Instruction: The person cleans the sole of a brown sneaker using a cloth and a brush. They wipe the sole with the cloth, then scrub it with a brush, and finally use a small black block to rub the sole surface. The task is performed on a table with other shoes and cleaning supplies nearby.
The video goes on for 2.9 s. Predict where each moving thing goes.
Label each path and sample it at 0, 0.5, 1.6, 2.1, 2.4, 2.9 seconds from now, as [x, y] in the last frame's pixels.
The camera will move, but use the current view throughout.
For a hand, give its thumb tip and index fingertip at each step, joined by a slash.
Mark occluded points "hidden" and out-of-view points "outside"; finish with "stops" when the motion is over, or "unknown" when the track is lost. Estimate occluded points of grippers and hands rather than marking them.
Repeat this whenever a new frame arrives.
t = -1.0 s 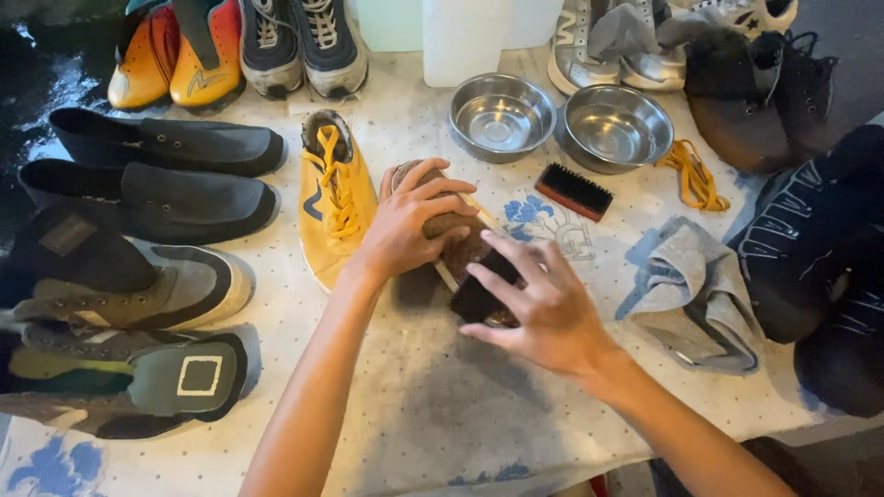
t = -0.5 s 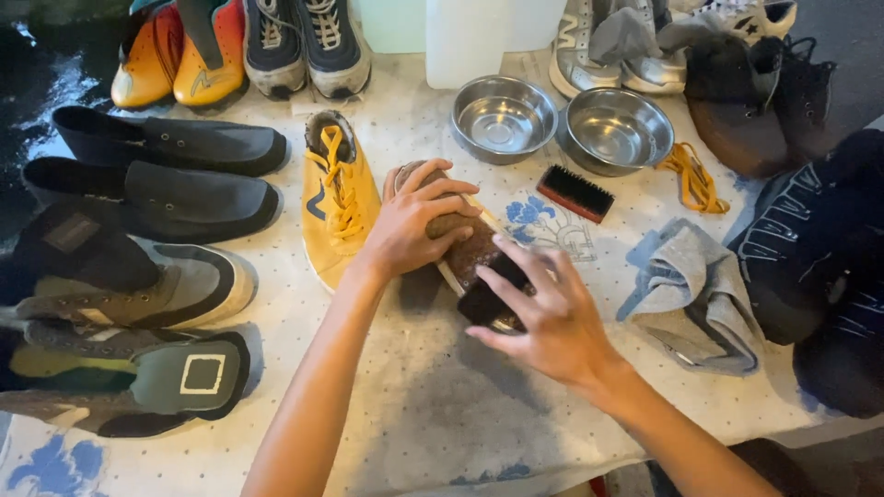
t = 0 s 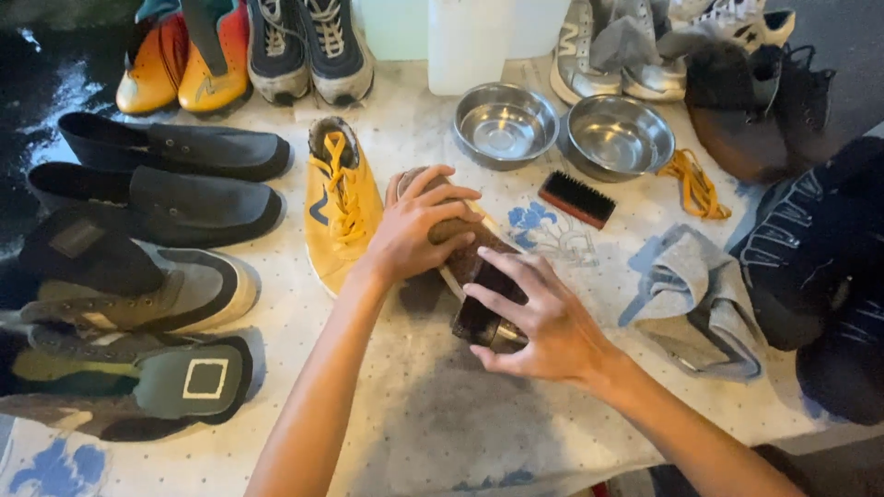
black block brush: [488, 301] [494, 285] [509, 285] [526, 281] [524, 289] [534, 257]
right hand: [475, 345]/[467, 289] [476, 325]/[466, 263] [491, 317]/[488, 261] [501, 317]/[505, 262] [496, 335]/[497, 280] [516, 296]/[520, 240]

